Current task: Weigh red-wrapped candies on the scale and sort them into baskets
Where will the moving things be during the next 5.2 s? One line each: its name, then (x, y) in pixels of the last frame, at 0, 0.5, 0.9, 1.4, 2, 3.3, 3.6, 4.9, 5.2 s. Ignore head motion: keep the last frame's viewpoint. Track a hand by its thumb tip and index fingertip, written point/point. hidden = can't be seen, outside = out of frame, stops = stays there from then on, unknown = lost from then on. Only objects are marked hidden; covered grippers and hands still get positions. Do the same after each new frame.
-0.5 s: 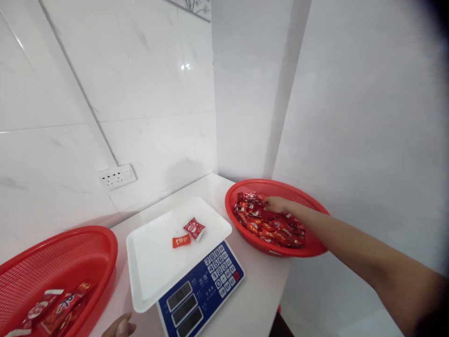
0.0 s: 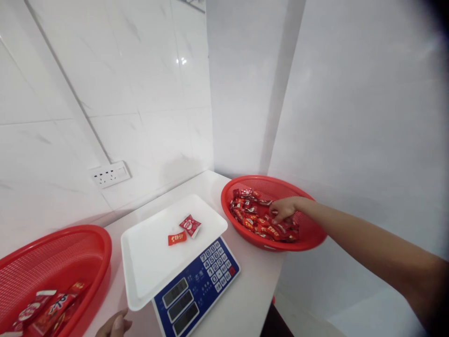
red snack packet: hidden (227, 211) (187, 240) (187, 251) (184, 239) stops
dark red candy: hidden hidden (198, 226) (197, 229) hidden (197, 232) (180, 219) (172, 222) (172, 222)
right hand: (273, 221)/(274, 216) (227, 215)/(223, 210) (184, 245)/(177, 226) (180, 244)/(185, 238) (192, 242)/(185, 247) (193, 246)/(183, 230) (179, 225)/(172, 222) unknown

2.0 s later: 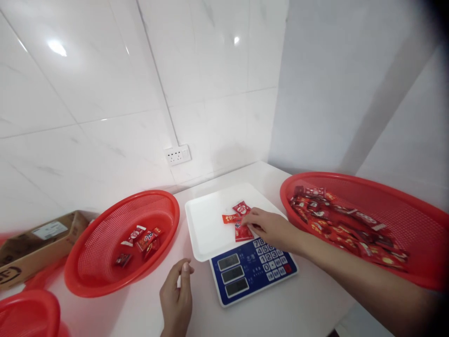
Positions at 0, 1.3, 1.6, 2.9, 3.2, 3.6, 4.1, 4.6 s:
dark red candy: hidden (252, 216) (234, 200) (226, 202) stops
small orange-red candy: hidden hidden hidden hidden hidden (355, 208) (252, 225) (252, 225)
right hand: (249, 223)/(241, 225) (253, 226)/(242, 210) (236, 205)/(230, 201) unknown

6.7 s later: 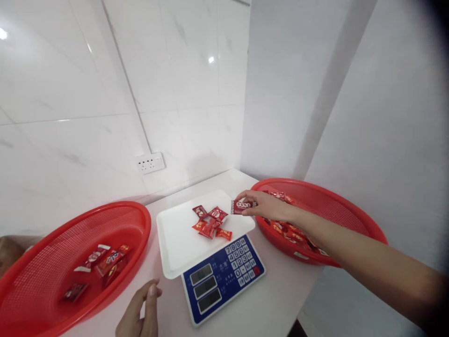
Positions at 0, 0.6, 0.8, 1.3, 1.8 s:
red candy with white lettering and ends: (243, 205) (203, 220) stops
left hand: (154, 289)/(155, 283) (152, 288)/(156, 285) (154, 290)/(159, 286) (159, 286)/(163, 284) (160, 280)/(155, 270)
right hand: (241, 212)/(235, 203) (213, 210)/(207, 203) (260, 226)/(254, 211) (276, 239)/(269, 223) (276, 242)/(269, 225)

